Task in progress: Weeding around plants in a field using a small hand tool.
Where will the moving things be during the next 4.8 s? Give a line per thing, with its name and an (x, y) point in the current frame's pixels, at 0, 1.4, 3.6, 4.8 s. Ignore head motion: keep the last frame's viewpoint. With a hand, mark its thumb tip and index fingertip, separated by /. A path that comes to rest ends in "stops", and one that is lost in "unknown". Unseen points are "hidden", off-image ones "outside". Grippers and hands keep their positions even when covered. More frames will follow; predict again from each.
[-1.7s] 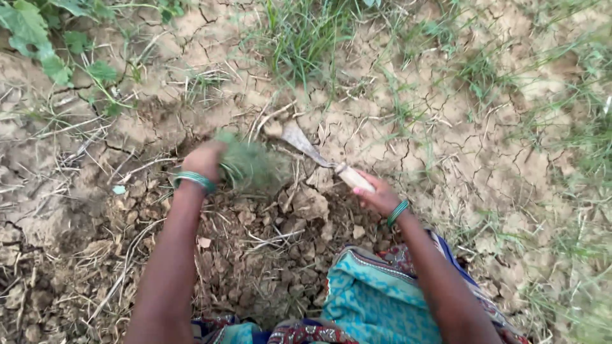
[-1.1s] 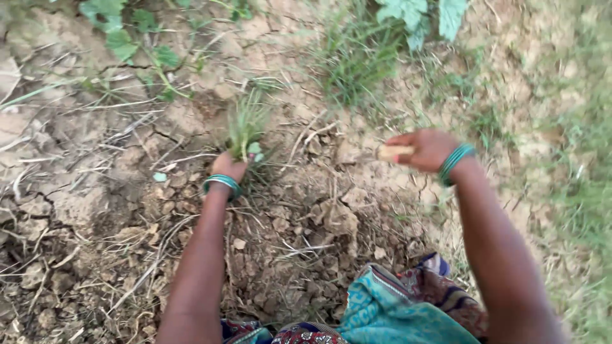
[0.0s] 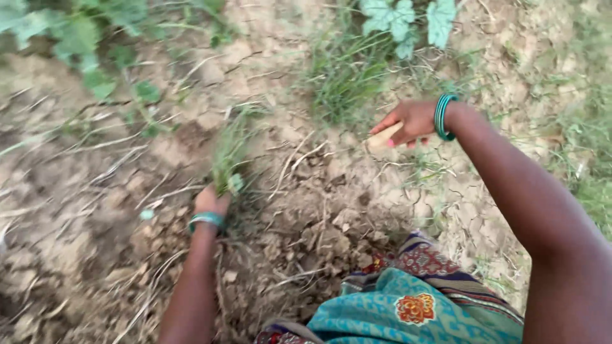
small weeding tool with wooden handle and flat metal blade: (371, 146) hidden (363, 179) (416, 238)
bunch of pulled green grass weeds: (229, 161) (214, 196) (158, 234) (381, 194)
left hand: (228, 191)/(222, 187) (219, 218)/(210, 214) (167, 204)/(123, 204) (365, 191)/(367, 189)
right hand: (392, 144)/(373, 133) (330, 181)/(340, 179) (394, 199)/(372, 172) (432, 271)/(436, 246)

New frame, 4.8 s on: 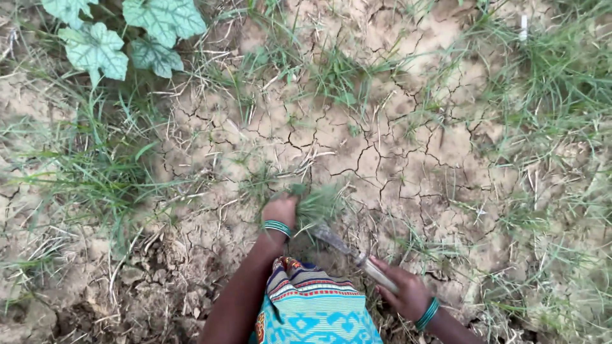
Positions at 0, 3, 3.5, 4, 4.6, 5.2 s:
small weeding tool with wooden handle and flat metal blade: (352, 255) hidden hidden (366, 269) (354, 244) (463, 251)
bunch of pulled green grass weeds: (314, 205) outside outside outside (258, 289) (270, 256)
left hand: (293, 211)/(297, 205) outside outside outside (230, 324)/(236, 311) (254, 281)/(250, 269)

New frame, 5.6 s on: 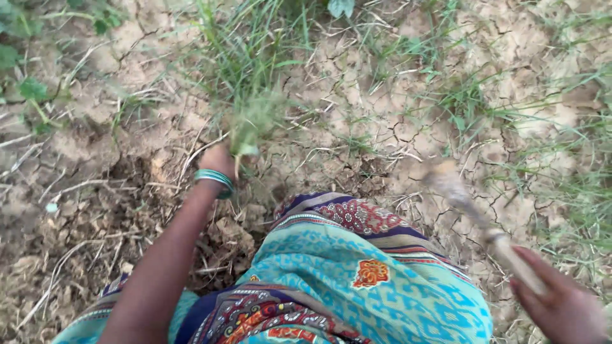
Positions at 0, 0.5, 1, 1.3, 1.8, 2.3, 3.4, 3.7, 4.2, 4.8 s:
small weeding tool with wooden handle and flat metal blade: (485, 226) (362, 200) (355, 194) (364, 203) (412, 198) (404, 189) (297, 165) (370, 177) (324, 148) (312, 167)
bunch of pulled green grass weeds: (251, 129) (305, 133) (330, 172) (329, 159) (172, 136) (154, 101) (250, 128) (149, 120) (225, 87) (266, 106)
left hand: (244, 160)/(233, 153) (289, 155)/(281, 147) (309, 159)/(315, 160) (298, 161)/(309, 151) (160, 165)/(163, 155) (176, 129)/(166, 126) (223, 139)/(228, 131) (155, 135)/(163, 141) (238, 119)/(225, 102) (253, 125)/(254, 113)
right hand: (507, 281)/(516, 246) (377, 227)/(382, 203) (367, 220)/(370, 195) (368, 228)/(374, 203) (437, 231)/(441, 208) (448, 229)/(443, 195) (329, 199)/(320, 179) (404, 217)/(390, 182) (344, 165)/(338, 147) (339, 197)/(335, 172)

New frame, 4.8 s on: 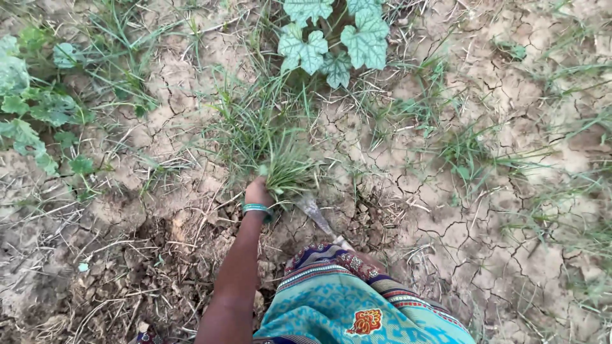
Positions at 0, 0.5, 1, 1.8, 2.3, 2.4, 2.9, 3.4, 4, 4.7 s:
small weeding tool with wooden handle and flat metal blade: (332, 234) (343, 234) (342, 230) (333, 239) (335, 238) (349, 240) (600, 270) (384, 228) (382, 228) (392, 248)
bunch of pulled green grass weeds: (284, 169) (181, 187) (316, 177) (317, 188) (290, 205) (269, 193) (216, 152) (327, 172) (322, 168) (373, 224)
left hand: (272, 188)/(273, 176) (228, 212)/(228, 210) (303, 197)/(294, 185) (289, 200)/(291, 196) (273, 230)/(267, 218) (264, 216)/(256, 209) (231, 170)/(211, 162) (302, 187)/(301, 182) (319, 196)/(310, 185) (346, 212)/(349, 208)
right hand: (361, 265)/(355, 239) (373, 281)/(366, 255) (375, 321)/(366, 294) (372, 265)/(363, 241) (376, 268)/(365, 245) (390, 276)/(377, 251) (588, 327)/(602, 291) (403, 257)/(397, 226) (399, 262)/(395, 229) (402, 277)/(400, 244)

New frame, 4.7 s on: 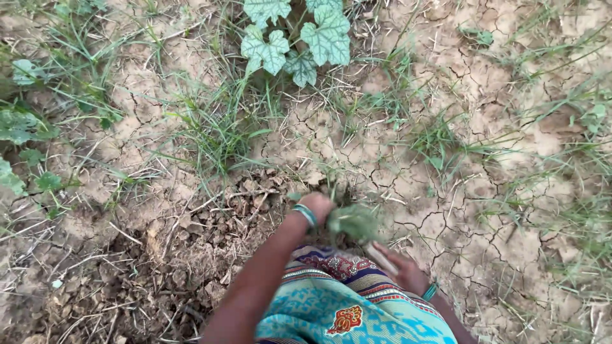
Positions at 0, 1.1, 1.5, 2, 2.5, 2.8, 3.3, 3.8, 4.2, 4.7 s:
small weeding tool with wooden handle and flat metal blade: (368, 247) (361, 206) (367, 204) (423, 226) (349, 192) (352, 200) (366, 208) (489, 204) (356, 181) (345, 173)
bunch of pulled green grass weeds: (352, 222) (349, 184) (283, 138) (263, 159) (318, 157) (324, 177) (295, 236) (259, 165) (303, 123) (342, 145)
left hand: (325, 211)/(328, 207) (325, 176)/(328, 176) (309, 180)/(312, 175) (236, 178)/(234, 164) (290, 171)/(289, 161) (296, 177)/(303, 170) (270, 249)/(272, 213) (249, 194)/(243, 185) (299, 144)/(286, 131) (317, 144)/(328, 139)
right hand: (377, 275)/(375, 243) (374, 232)/(370, 200) (384, 233)/(381, 202) (451, 265)/(446, 228) (363, 220)/(358, 191) (370, 229)/(361, 197) (390, 245)/(385, 215) (504, 250)/(511, 217) (366, 206)/(372, 181) (351, 200)/(356, 176)

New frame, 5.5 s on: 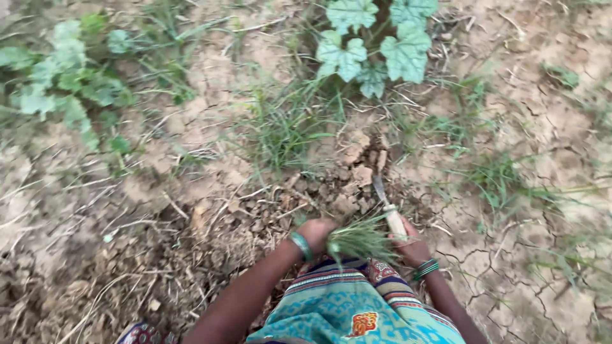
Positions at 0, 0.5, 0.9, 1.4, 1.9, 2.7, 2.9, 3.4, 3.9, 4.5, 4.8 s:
small weeding tool with wooden handle and flat metal blade: (386, 204) (468, 212) (404, 204) (412, 200) (326, 219) (302, 241) (308, 241) (374, 262) (450, 277) (335, 239) (341, 248)
bunch of pulled green grass weeds: (357, 240) (304, 168) (329, 186) (223, 184) (245, 187) (85, 246) (81, 284) (62, 315) stops
left hand: (331, 239)/(340, 227) (283, 190)/(282, 175) (300, 188)/(301, 185) (248, 201)/(250, 199) (256, 209)/(255, 204) (115, 260)/(112, 256) (95, 293)/(60, 303) (218, 221)/(216, 210) (266, 231)/(260, 229) (278, 182)/(283, 180) (273, 183)/(278, 180)
right hand: (393, 238)/(401, 213) (488, 268)/(487, 229) (420, 239)/(420, 208) (442, 239)/(428, 208) (372, 241)/(344, 223) (338, 275)/(318, 246) (347, 276)/(323, 246) (422, 301)/(399, 257) (501, 325)/(482, 275) (356, 275)/(348, 245) (366, 283)/(361, 254)

